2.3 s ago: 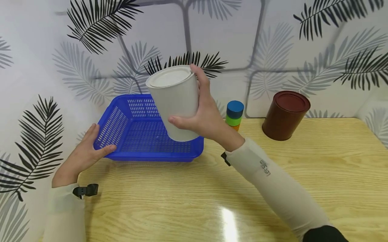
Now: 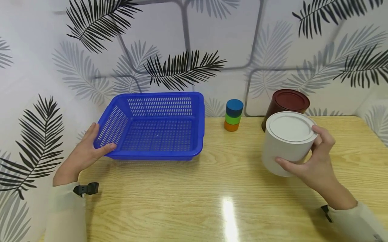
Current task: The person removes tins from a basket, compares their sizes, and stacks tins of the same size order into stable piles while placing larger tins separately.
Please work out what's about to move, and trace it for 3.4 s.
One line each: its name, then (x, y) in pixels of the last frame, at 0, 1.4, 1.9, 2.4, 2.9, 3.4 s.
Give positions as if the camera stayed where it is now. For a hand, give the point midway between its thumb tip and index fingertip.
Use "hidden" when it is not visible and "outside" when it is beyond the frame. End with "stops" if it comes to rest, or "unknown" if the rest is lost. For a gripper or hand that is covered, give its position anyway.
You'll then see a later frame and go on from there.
large white tin: (287, 143) (304, 150) stops
right hand: (290, 142) (309, 153) (313, 149) (308, 148) (290, 152) (272, 156)

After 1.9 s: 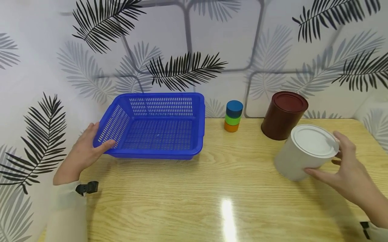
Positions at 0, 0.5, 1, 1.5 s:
left hand: (114, 130) (118, 139) (127, 145) (148, 150)
right hand: (311, 151) (306, 149) (288, 153) (271, 157)

